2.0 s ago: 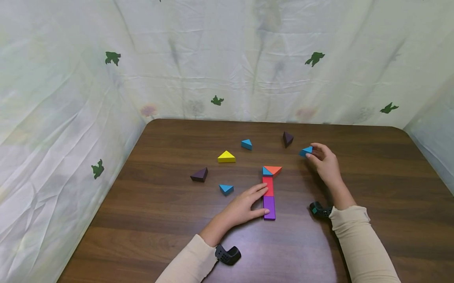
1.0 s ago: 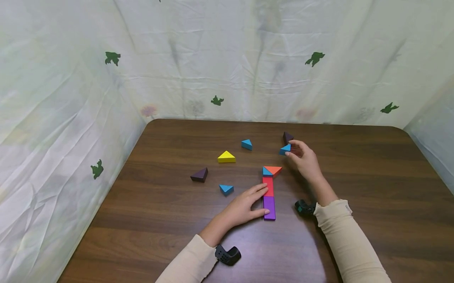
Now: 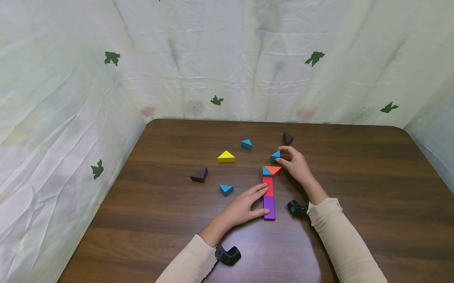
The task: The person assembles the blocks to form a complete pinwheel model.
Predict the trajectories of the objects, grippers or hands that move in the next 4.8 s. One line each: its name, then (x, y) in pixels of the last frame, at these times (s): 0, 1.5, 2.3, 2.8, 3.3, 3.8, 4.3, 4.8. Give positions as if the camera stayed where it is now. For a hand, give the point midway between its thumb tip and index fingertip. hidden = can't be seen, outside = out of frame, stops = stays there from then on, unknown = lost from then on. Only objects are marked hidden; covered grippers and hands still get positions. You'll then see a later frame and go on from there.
small blue triangle block: (275, 156) (271, 160) stops
right hand: (271, 154) (267, 157) (265, 159) (264, 160) (264, 160) (264, 159) (271, 149) (277, 141)

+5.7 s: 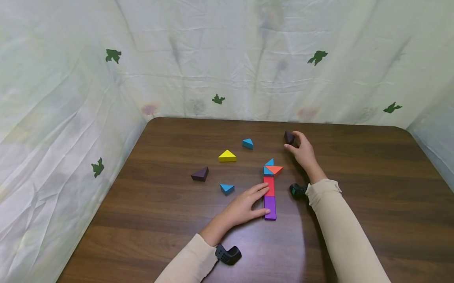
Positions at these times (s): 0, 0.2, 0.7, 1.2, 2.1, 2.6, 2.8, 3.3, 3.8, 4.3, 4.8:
dark purple triangle block: (289, 138) (289, 138) (288, 138) (286, 139) (274, 145) (274, 145) (273, 146) (272, 147) (269, 150) stops
right hand: (282, 138) (282, 139) (282, 139) (279, 140) (268, 147) (267, 145) (268, 144) (266, 144) (263, 147) stops

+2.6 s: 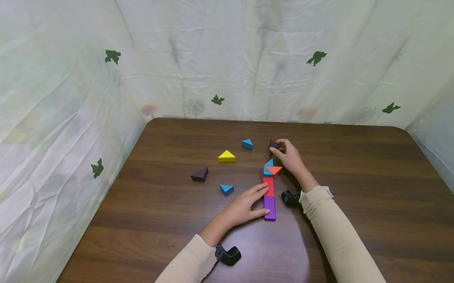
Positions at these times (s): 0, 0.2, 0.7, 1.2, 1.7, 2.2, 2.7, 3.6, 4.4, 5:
dark purple triangle block: (273, 145) (272, 146) (271, 147) (269, 151) (268, 152) (267, 153) (267, 154) (266, 156) stops
right hand: (267, 146) (267, 144) (265, 145) (262, 148) (262, 147) (261, 148) (260, 148) (259, 152) stops

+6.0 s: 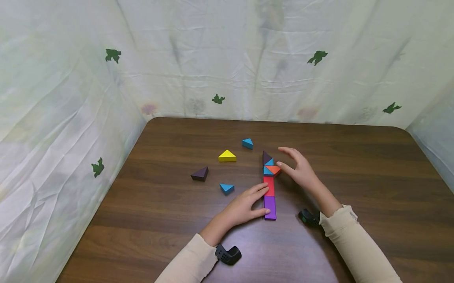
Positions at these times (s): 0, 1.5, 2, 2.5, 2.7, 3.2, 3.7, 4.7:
right hand: (272, 156) (264, 197) stops

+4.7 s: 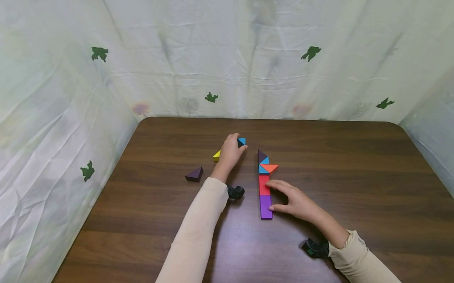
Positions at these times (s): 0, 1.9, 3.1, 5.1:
small blue triangle block: (242, 142) (250, 153) (253, 158) (255, 159)
left hand: (236, 140) (243, 150) (247, 157) (249, 158)

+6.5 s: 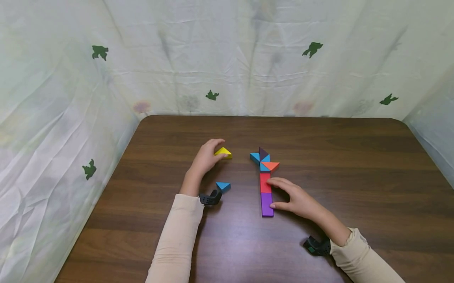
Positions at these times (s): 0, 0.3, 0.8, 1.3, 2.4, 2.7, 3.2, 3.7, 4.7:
yellow triangle block: (224, 153) (224, 153) (225, 154) (232, 154) (241, 160) (243, 160) (248, 160) stops
left hand: (219, 148) (218, 151) (219, 152) (227, 153) (233, 159) (235, 160) (239, 159) stops

